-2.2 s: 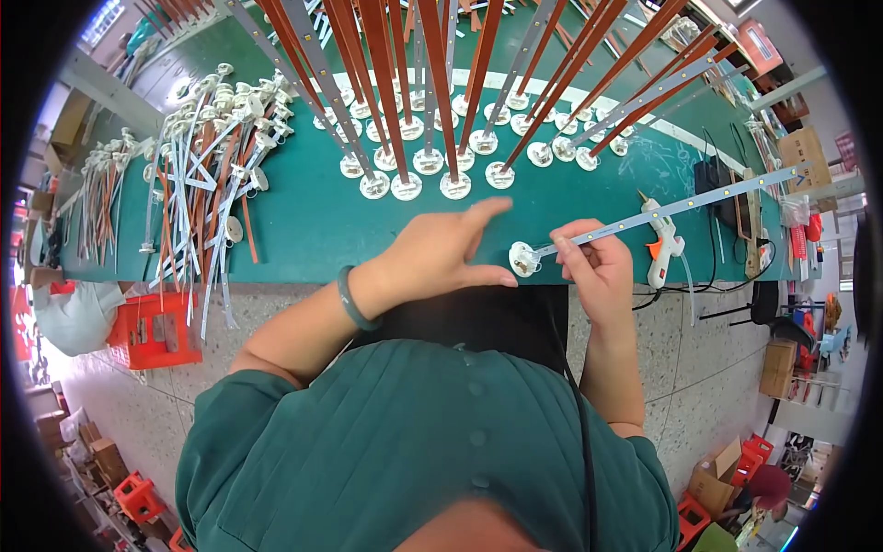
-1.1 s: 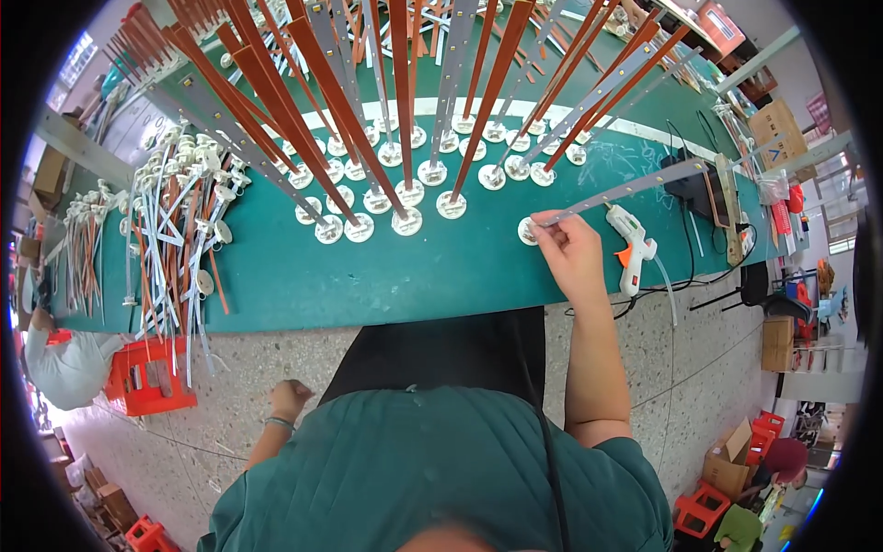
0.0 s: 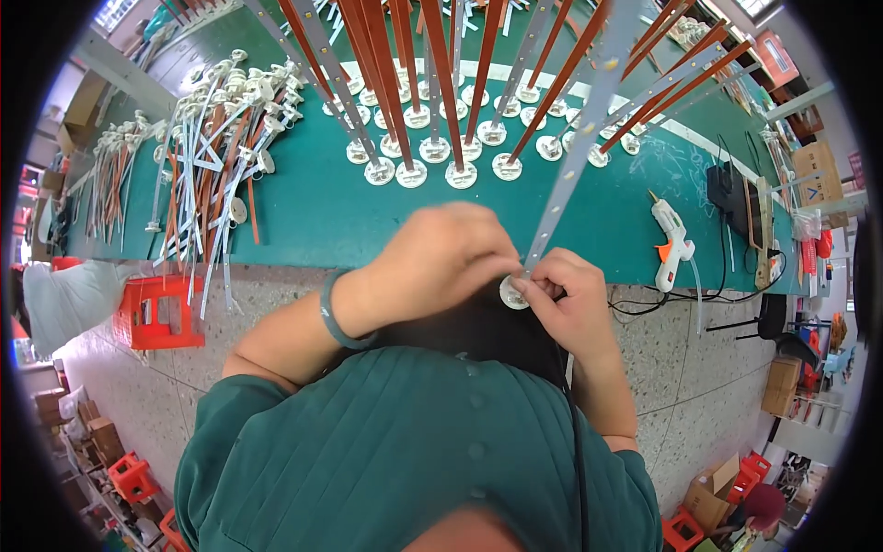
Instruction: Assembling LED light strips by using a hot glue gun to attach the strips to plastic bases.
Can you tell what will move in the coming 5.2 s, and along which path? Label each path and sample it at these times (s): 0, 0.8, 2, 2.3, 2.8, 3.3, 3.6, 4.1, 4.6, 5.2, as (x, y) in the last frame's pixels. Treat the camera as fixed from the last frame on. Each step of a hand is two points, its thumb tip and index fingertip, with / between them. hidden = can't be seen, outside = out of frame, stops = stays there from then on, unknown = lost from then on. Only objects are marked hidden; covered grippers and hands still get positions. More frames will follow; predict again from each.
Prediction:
LED strip with round white base: (579, 145) (594, 182) (518, 146) (545, 158) (539, 162) (523, 155) (492, 141) (377, 241) (639, 176) (633, 189)
LED strip with round white base: (160, 168) (160, 168) (160, 168) (160, 168) (160, 168) (160, 168) (160, 168) (160, 168) (160, 168) (174, 142)
left hand: (506, 265)/(506, 254) (495, 261)/(502, 230) (506, 259)/(499, 254) (487, 246)/(482, 241) (517, 257)/(516, 253) (515, 241)/(506, 245) (508, 232)/(496, 234) (509, 248)/(504, 243) (387, 294)/(410, 277) (171, 188)/(169, 194)
right hand: (521, 281)/(532, 282) (520, 294)/(521, 292) (507, 282)/(519, 282) (517, 276)/(531, 280) (506, 287)/(519, 285) (527, 270)/(528, 266) (592, 315)/(603, 300) (580, 235)/(581, 232) (625, 202)/(626, 204) (627, 256)/(634, 253)

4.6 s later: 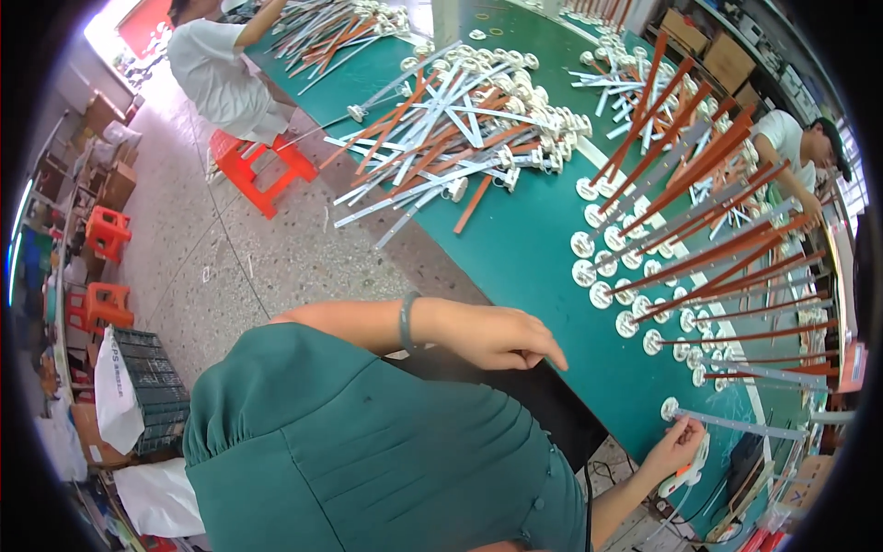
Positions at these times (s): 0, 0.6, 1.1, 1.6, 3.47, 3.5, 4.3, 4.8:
LED strip with round white base: (403, 77) (426, 66) (419, 38) (555, 219) (578, 220) (578, 220) (574, 166) (452, 77)
orange-backed LED strip with white base: hidden hidden hidden (475, 288) (644, 234) (644, 234) (652, 199) (507, 117)
left hand: (533, 365)/(560, 369) (392, 96)/(384, 98) (414, 73)/(427, 78) (480, 267)/(491, 270) (553, 304)/(556, 305) (553, 304)/(556, 306) (535, 288)/(538, 288) (485, 159)/(489, 167)
right hand: (686, 418)/(685, 419) (658, 454)/(662, 455) (576, 405)/(581, 397) (546, 318)/(551, 288) (574, 384)/(578, 346) (575, 385)/(578, 346) (566, 376)/(574, 348) (545, 232)/(569, 208)

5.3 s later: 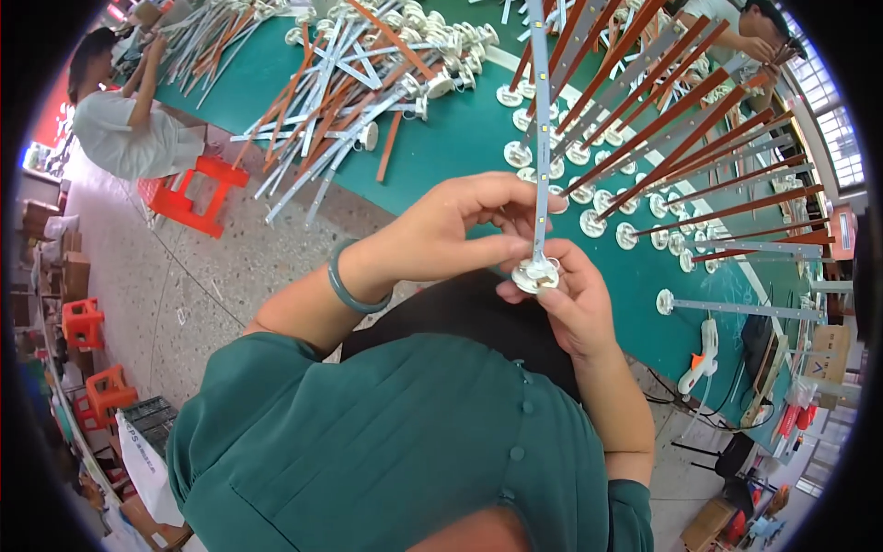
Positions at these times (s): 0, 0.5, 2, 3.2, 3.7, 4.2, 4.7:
LED strip with round white base: (542, 131) (565, 201) (750, 328) (741, 352) (740, 351) (730, 347) (730, 347)
left hand: (522, 241)/(547, 204) (535, 301)/(559, 272) (509, 260)/(530, 255) (491, 284)/(514, 281) (408, 183)/(382, 190) (237, 111)/(230, 99) (254, 70)/(240, 66)
right hand: (539, 283)/(531, 246) (549, 323)/(542, 278) (677, 331)/(684, 338) (684, 305)/(681, 307) (675, 305)/(687, 306) (643, 371)/(648, 382) (564, 303)/(574, 305)

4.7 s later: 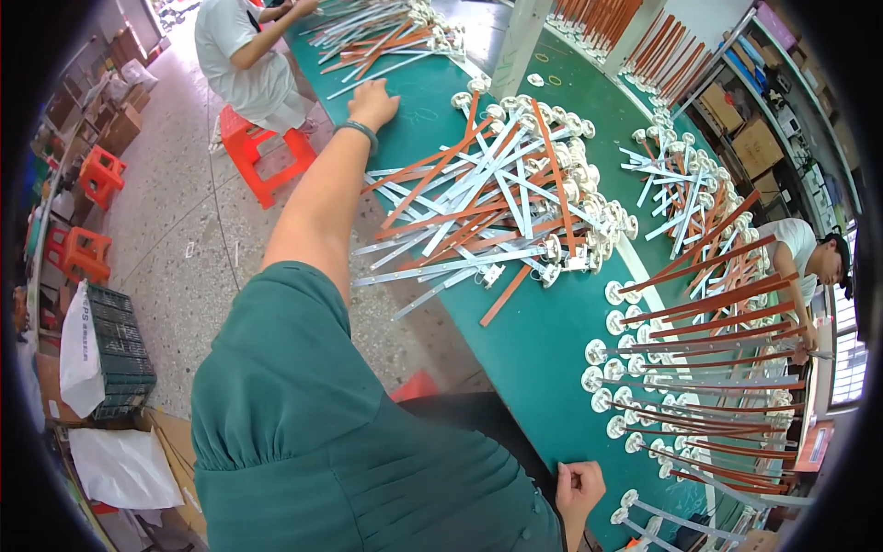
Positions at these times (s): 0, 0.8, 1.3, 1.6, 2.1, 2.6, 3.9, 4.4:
LED strip with round white base: (386, 70) (400, 63) (407, 60) (467, 228) (544, 349) (566, 271) (401, 78) (374, 117)
left hand: (399, 96)/(388, 81) (401, 77)/(394, 71) (385, 72)/(384, 68) (408, 179)/(409, 171) (559, 327)/(584, 320) (569, 405)/(578, 397) (456, 74)/(463, 62) outside
right hand: (560, 466)/(567, 472) (566, 466)/(571, 475) (563, 465)/(568, 472) (544, 444)/(573, 400) (545, 433)/(555, 405) (548, 442)/(566, 413) (553, 452)/(556, 447) (555, 447)/(558, 442)

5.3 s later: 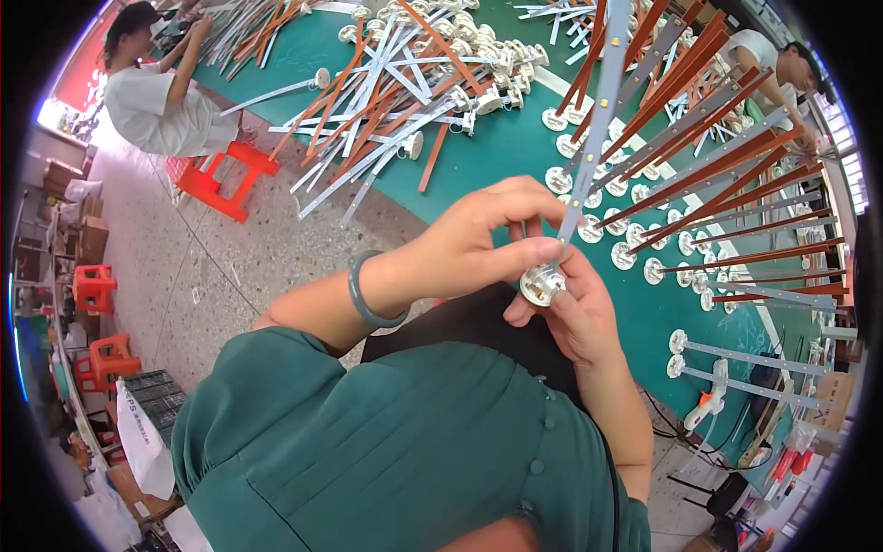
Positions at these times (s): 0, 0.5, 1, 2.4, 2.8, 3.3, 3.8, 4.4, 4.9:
orange-backed LED strip with white base: (447, 50) (447, 50) (447, 50) (460, 29) (397, 23) (575, 171) (593, 157) (356, 84) hidden
LED strip with round white base: (597, 135) (605, 117) (235, 117) hidden hidden hidden hidden hidden hidden
left hand: (546, 241)/(562, 229) (544, 236)/(540, 231) (274, 93)/(276, 95) (425, 8)/outside (313, 12)/(321, 7) (538, 55)/(590, 32) (571, 295)/(590, 273) (422, 80)/(434, 83) outside
right hand: (560, 283)/(533, 238) (531, 277)/(533, 242) (562, 315)/(565, 297) (571, 317)/(575, 302) (553, 321)/(557, 291) (574, 301)/(563, 262) (597, 300)/(576, 261) (561, 288)/(568, 253) (563, 291)/(566, 262)

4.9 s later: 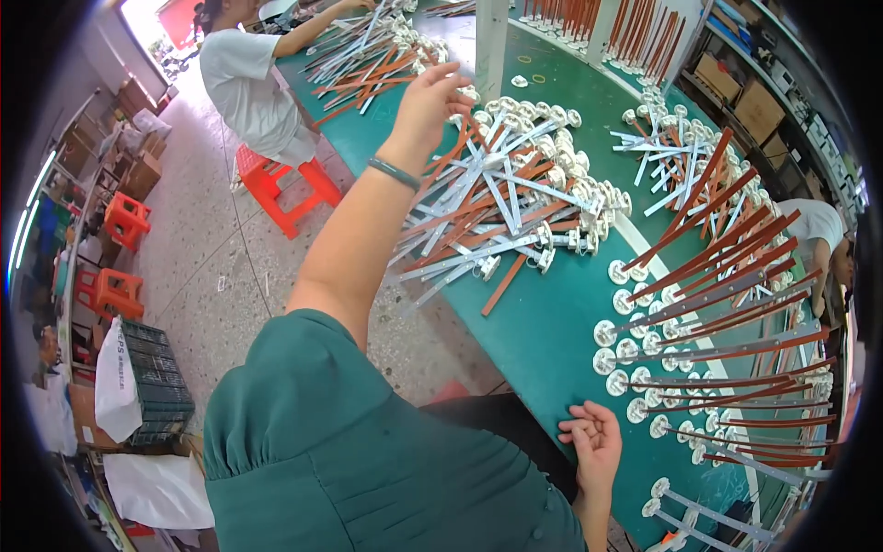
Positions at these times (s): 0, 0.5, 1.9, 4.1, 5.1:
orange-backed LED strip with white base: hidden (441, 165) (502, 60) (642, 340) (620, 330)
left hand: (466, 86)/(470, 70) (475, 115)/(485, 108) (498, 64)/(492, 69) (610, 399)/(623, 394) (597, 425)/(607, 421)
right hand: (575, 429)/(586, 404) (573, 434)/(582, 412) (575, 431)/(584, 410) (597, 443)/(612, 423) (589, 451)/(605, 436)

